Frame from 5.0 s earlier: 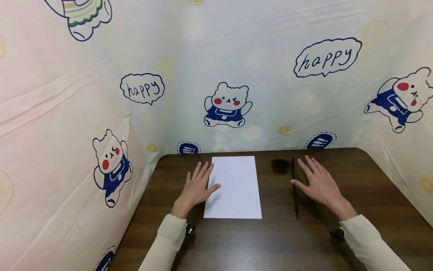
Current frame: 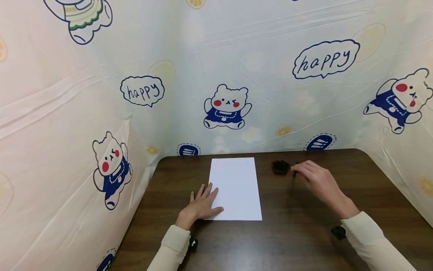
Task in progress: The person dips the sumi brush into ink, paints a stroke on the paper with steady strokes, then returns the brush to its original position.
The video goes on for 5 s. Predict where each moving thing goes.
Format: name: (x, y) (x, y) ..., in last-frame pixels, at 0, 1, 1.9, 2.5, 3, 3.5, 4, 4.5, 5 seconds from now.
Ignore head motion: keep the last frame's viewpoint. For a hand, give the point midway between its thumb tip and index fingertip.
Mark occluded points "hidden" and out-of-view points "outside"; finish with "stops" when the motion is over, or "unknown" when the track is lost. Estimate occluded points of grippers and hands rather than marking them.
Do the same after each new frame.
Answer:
dark sumi brush: (295, 169) (296, 161) (295, 158) (295, 158) (296, 157) (298, 155) stops
right hand: (289, 173) (289, 162) (290, 157) (291, 157) (292, 155) stops

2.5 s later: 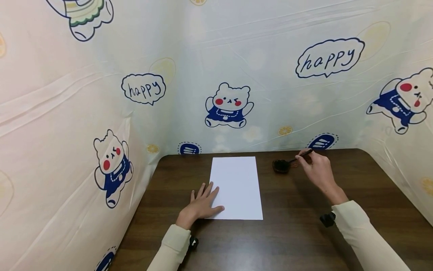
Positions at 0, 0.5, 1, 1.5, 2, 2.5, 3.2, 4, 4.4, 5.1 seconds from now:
dark sumi brush: (297, 158) (299, 157) (300, 155) (300, 156) (301, 158) (302, 157) (308, 157) (310, 159) stops
right hand: (293, 157) (294, 154) (295, 152) (294, 154) (296, 156) (297, 155) (306, 155) (310, 157) (310, 157) (313, 157)

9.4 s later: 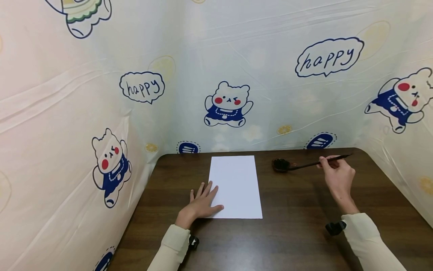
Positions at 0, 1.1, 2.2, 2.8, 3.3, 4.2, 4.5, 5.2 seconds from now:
dark sumi brush: (318, 163) (321, 161) (317, 154) (307, 151) (298, 150) (278, 151) (272, 152) (259, 155)
right hand: (317, 159) (320, 157) (316, 150) (304, 146) (294, 145) (275, 147) (268, 148) (255, 151)

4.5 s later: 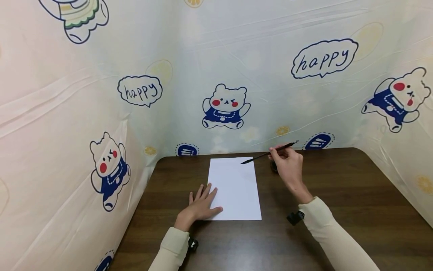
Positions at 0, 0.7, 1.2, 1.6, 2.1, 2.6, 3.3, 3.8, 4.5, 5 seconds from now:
dark sumi brush: (269, 153) (257, 156) (250, 157) (246, 159) (241, 161) (237, 163) (233, 166) (233, 169) (234, 170) (237, 171)
right hand: (265, 149) (252, 152) (246, 154) (241, 155) (236, 158) (232, 159) (228, 163) (228, 166) (229, 167) (232, 167)

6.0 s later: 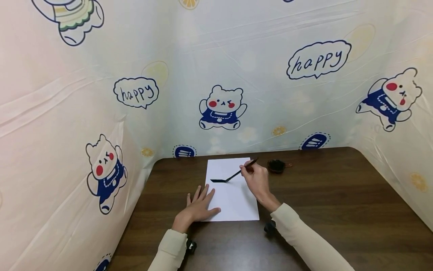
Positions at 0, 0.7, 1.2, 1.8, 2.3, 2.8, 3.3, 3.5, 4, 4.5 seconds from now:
dark sumi brush: (241, 171) (246, 170) (249, 170) (255, 170) (259, 170) (262, 170) (264, 169) (264, 169) (266, 170) (270, 169)
right hand: (236, 167) (240, 166) (245, 167) (250, 166) (254, 166) (258, 166) (259, 166) unknown

